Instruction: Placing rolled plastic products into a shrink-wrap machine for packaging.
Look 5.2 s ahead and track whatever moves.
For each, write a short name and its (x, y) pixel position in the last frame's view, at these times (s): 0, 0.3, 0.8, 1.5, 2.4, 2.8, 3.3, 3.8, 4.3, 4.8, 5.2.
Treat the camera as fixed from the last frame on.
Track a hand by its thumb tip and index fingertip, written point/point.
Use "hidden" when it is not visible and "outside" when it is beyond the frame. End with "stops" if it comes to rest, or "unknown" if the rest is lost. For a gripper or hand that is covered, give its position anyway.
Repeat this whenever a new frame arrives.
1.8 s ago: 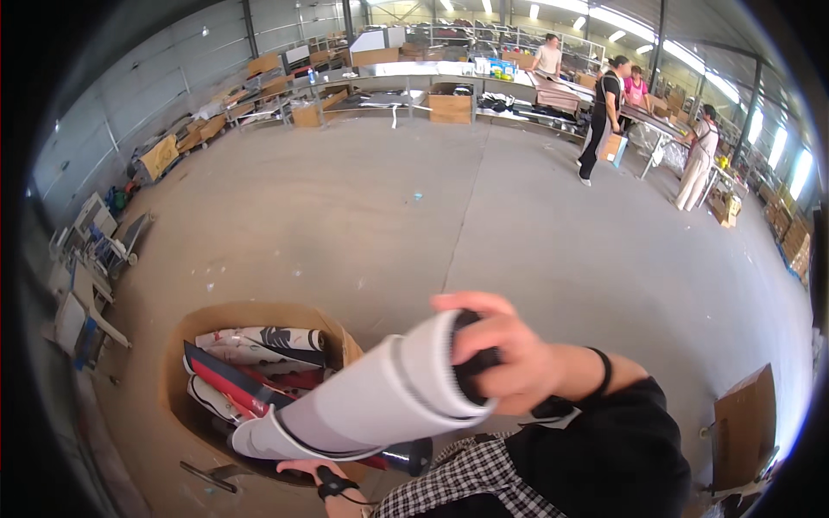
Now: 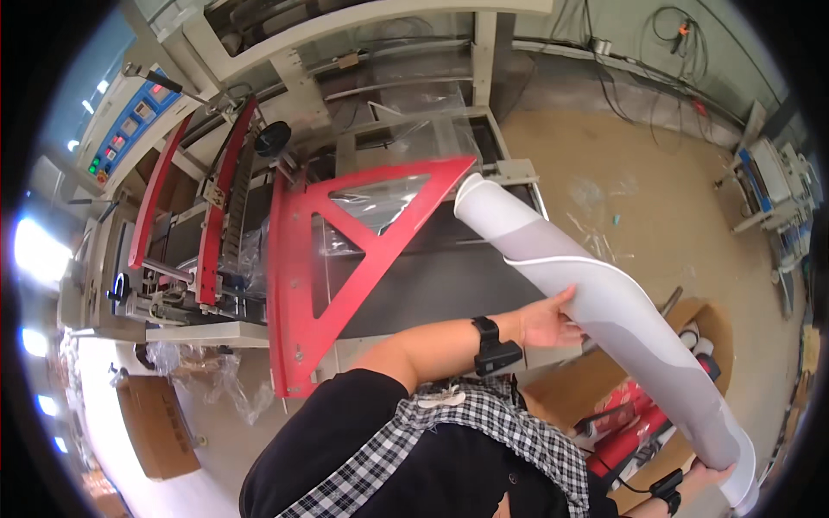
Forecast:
grey and white rolled mat: (622, 324) (622, 238) (543, 219) (491, 206) (386, 221) (346, 225) (306, 237) (241, 265) stops
clear plastic film scrap: hidden hidden hidden hidden hidden hidden hidden hidden hidden (119, 343) (144, 311)
left hand: (570, 281)/(590, 301) (564, 244)/(580, 262) (485, 219)/(504, 235) (481, 233)/(492, 239) (266, 260)/(287, 266) (270, 297)/(277, 298) (271, 288)/(283, 290) (277, 273)/(295, 272) (323, 349)/(326, 349) (261, 406)/(269, 401) (148, 303)/(135, 309)
right hand: (729, 452)/(733, 443) (751, 328)/(749, 322) (684, 230)/(674, 229) (680, 216)/(671, 219) (603, 189)/(598, 200) (574, 190)/(575, 211) (539, 208)/(542, 239) (548, 304)/(543, 306) (414, 464)/(419, 455) (418, 509)/(417, 503) (332, 420)/(335, 421)

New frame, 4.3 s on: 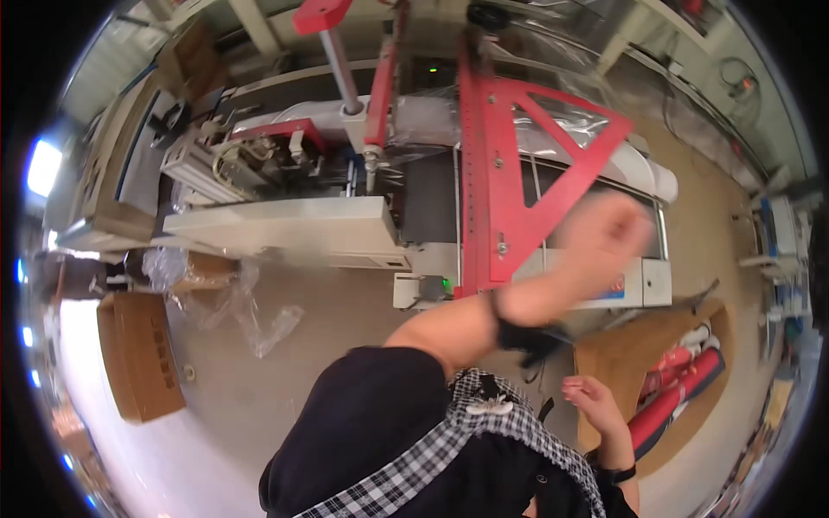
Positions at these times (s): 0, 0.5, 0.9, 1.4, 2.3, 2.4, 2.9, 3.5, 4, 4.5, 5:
red rolled mat with yellow lettering: (674, 395) (674, 395) (674, 395) (674, 395) (674, 395) (674, 395) (637, 411) (646, 369) (673, 365) (692, 313) (692, 259)
clear plastic film scrap: hidden (150, 204) (175, 189) (182, 309) (257, 328) (257, 328) hidden hidden hidden hidden hidden
left hand: (626, 235)/(624, 236) (424, 320)/(433, 312) (180, 182)/(156, 190) (173, 357)/(179, 355) (386, 365)/(401, 351) (445, 391)/(461, 376) (598, 427)/(598, 411) (685, 371)/(681, 397) (685, 428)/(715, 388) (666, 277)/(646, 213) (629, 190)/(619, 183)
right hand: (572, 391)/(570, 384) (544, 449)/(540, 443) (450, 349)/(448, 351) (414, 372)/(415, 382) (508, 454)/(507, 455) (529, 470)/(523, 470) (615, 453)/(601, 450) (681, 402)/(667, 387) (716, 369)/(706, 348) (776, 383)/(771, 366) (770, 310)/(760, 303)

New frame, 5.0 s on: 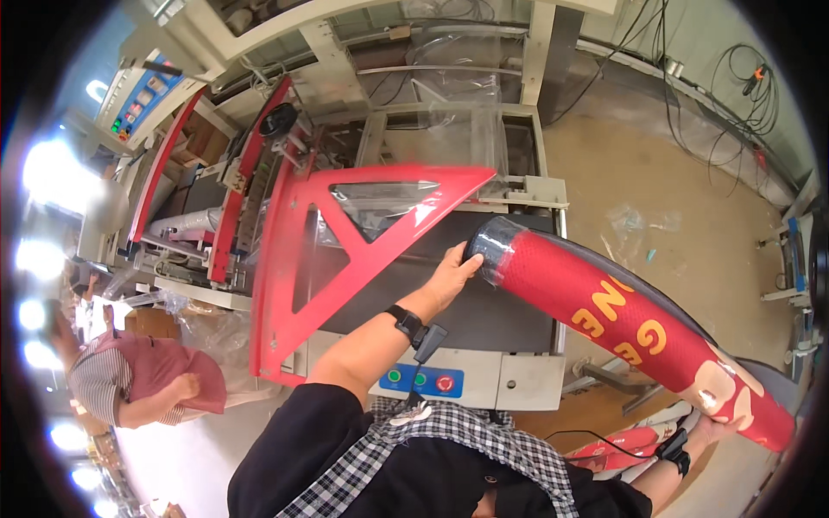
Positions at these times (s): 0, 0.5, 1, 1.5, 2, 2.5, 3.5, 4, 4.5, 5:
red rolled mat with yellow lettering: (628, 330) (561, 239) (477, 208) (399, 206) (328, 205) (214, 220) stops
left hand: (482, 256)/(483, 244) (413, 271)/(411, 265) (263, 229)/(284, 235) (277, 257)/(288, 258) (273, 260)/(279, 262) (268, 256)/(279, 256) (272, 252)/(285, 256) (274, 262)/(285, 267) (269, 268)/(283, 272) (265, 262)/(279, 267)
right hand: (747, 412)/(741, 392) (691, 282)/(677, 277) (653, 247)/(637, 246) (612, 224)/(601, 231) (562, 217)/(559, 228) (529, 236)/(527, 252) (409, 305)/(404, 268) (413, 317)/(407, 279) (404, 314)/(405, 273) (392, 313)/(393, 273)

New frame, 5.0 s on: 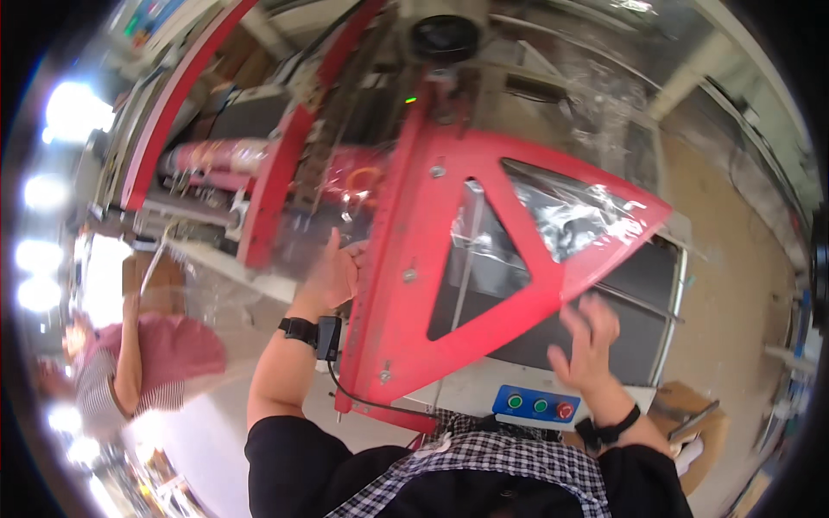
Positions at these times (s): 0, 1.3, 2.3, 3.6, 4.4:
white rolled mat with black pattern and red flowers: hidden (631, 412) (565, 497) (667, 315) (586, 244)
left hand: (346, 237)/(368, 247) (576, 436)/(579, 431) (626, 469)/(613, 498) (660, 306)/(664, 312) (339, 246)/(358, 266)
right hand: (552, 347)/(572, 305) (610, 409)/(619, 424) outside (719, 407)/(728, 373) (681, 304)/(697, 267)

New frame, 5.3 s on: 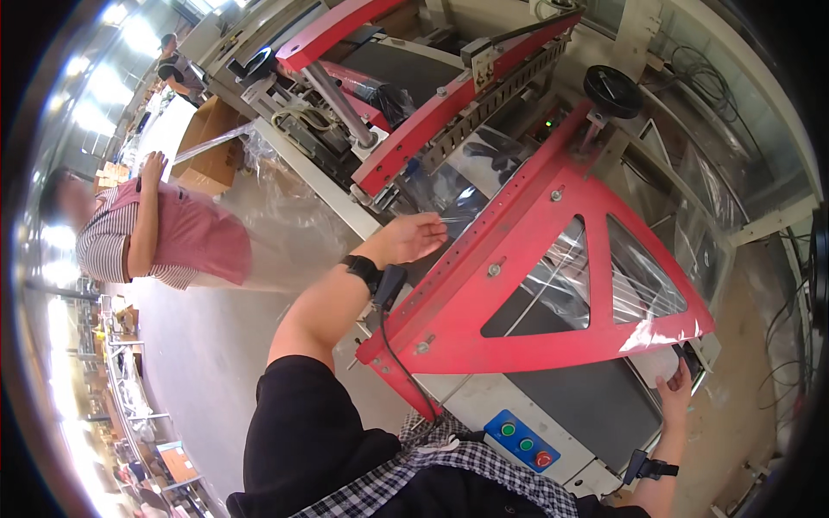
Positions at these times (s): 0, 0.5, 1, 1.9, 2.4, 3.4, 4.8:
white rolled mat with black pattern and red flowers: (570, 253) (382, 92) stops
black handwheel: (611, 91) (611, 91) (611, 91) (611, 91) (628, 100) (616, 98) (618, 101)
left hand: (431, 208)/(445, 220) (426, 213)/(436, 229) (444, 214)/(457, 233) (446, 228)/(456, 243) (366, 275)/(375, 290) (365, 424)/(367, 423) (377, 413)/(379, 412)
right hand: (660, 378)/(680, 358) (672, 358)/(659, 335) (635, 350)/(624, 344) (656, 168)/(661, 162) (625, 87)/(640, 95) (602, 66)/(616, 65) (609, 71)/(623, 72)

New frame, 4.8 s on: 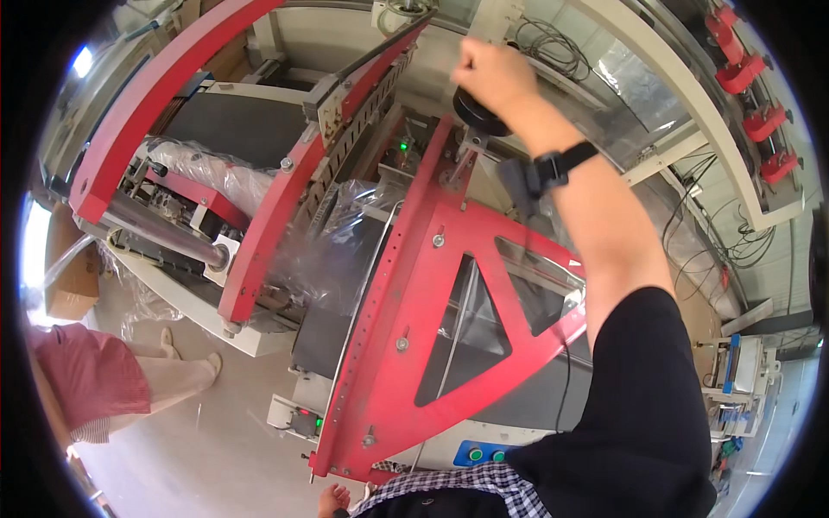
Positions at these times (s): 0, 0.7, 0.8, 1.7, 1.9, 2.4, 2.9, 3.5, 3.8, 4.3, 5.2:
left hand: (339, 484)/(340, 481) (336, 486)/(338, 484) (334, 487)/(336, 485) (333, 487)/(335, 483) (334, 483)/(338, 483) (328, 474)/(332, 474) (320, 469)/(324, 470) (330, 456)/(332, 453) (354, 437)/(362, 434) (376, 419)/(402, 414) (384, 451)/(386, 453)
right hand: (470, 76)/(486, 74) (460, 75)/(476, 71) (481, 97)/(497, 92) (464, 67)/(477, 65) (500, 84)/(514, 83) (481, 63)/(494, 59) (492, 92)/(502, 86) (530, 122)/(561, 82) (544, 505)/(548, 501) (510, 448)/(490, 433) (509, 488)/(497, 480)

